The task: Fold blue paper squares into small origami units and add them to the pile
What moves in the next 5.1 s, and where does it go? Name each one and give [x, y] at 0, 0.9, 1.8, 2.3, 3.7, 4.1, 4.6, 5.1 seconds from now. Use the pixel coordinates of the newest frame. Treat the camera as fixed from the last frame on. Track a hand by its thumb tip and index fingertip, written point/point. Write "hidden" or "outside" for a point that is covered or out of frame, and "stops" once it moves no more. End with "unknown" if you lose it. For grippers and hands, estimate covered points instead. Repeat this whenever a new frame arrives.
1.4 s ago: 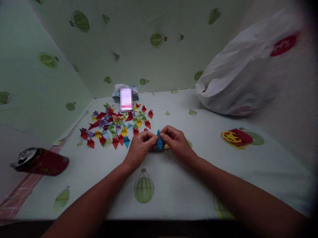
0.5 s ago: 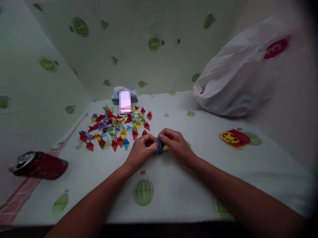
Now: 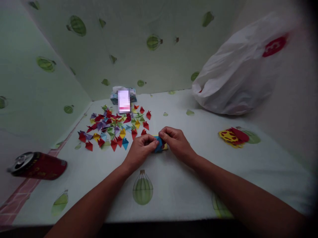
left hand: [160, 141]/[158, 144] [156, 137]/[152, 142] [155, 136]/[153, 141] [160, 140]/[157, 143] [159, 139]/[155, 142] [160, 139]/[156, 144] [160, 138]/[158, 142] [159, 137]/[156, 143]

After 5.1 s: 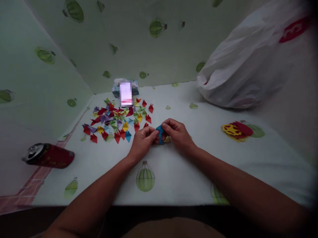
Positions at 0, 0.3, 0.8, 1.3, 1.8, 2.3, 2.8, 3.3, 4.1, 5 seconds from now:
left hand: [162, 131]/[159, 137] [160, 132]/[157, 135] [157, 130]/[155, 131] [159, 131]/[157, 132] [157, 130]/[157, 129] [158, 131]/[157, 132] [160, 133]/[157, 134] stops
right hand: [160, 125]/[163, 130] [159, 127]/[165, 132] [157, 131]/[161, 134] [158, 130]/[162, 132] [159, 130]/[163, 133] [159, 129]/[163, 132] [161, 131]/[161, 131] stops

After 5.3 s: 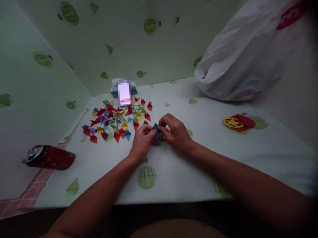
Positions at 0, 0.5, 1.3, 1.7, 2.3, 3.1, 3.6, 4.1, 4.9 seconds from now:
left hand: [160, 128]/[155, 131] [159, 128]/[154, 131] [159, 128]/[154, 130] [160, 129]/[155, 132] [153, 123]/[154, 127] [156, 125]/[154, 129] [155, 126]/[155, 125] [157, 128]/[156, 126] [156, 125]/[154, 126]

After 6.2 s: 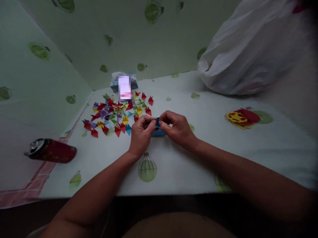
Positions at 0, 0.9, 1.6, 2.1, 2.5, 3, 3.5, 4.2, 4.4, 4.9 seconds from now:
left hand: [157, 120]/[156, 122] [155, 119]/[153, 121] [156, 119]/[154, 118] [156, 120]/[154, 116] [156, 120]/[151, 117] [155, 121]/[152, 118] [156, 121]/[156, 117] [156, 121]/[155, 120] stops
right hand: [161, 123]/[162, 126] [162, 118]/[162, 121] [160, 120]/[162, 123] [160, 121]/[163, 124] [158, 121]/[162, 123] [159, 120]/[163, 123] [159, 120]/[163, 122] [158, 121]/[162, 124] [158, 119]/[160, 123] [159, 116]/[163, 122]

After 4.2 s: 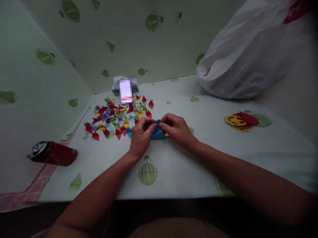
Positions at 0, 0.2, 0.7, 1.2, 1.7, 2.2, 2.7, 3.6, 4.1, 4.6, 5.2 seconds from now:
left hand: [156, 124]/[155, 123] [156, 124]/[155, 124] [157, 124]/[157, 125] [161, 127]/[160, 127] [165, 131]/[162, 126] [161, 126]/[159, 130] [156, 127]/[156, 127] [155, 125]/[156, 128] [156, 126]/[157, 129] [156, 125]/[156, 126] [155, 123]/[155, 125]
right hand: [159, 124]/[163, 127] [159, 122]/[161, 126] [160, 119]/[163, 125] [162, 119]/[165, 124] [164, 118]/[165, 124] [164, 118]/[166, 123] [161, 122]/[163, 127] [161, 129]/[158, 120] [161, 130]/[159, 121] [160, 125]/[161, 126] [157, 123]/[161, 127]

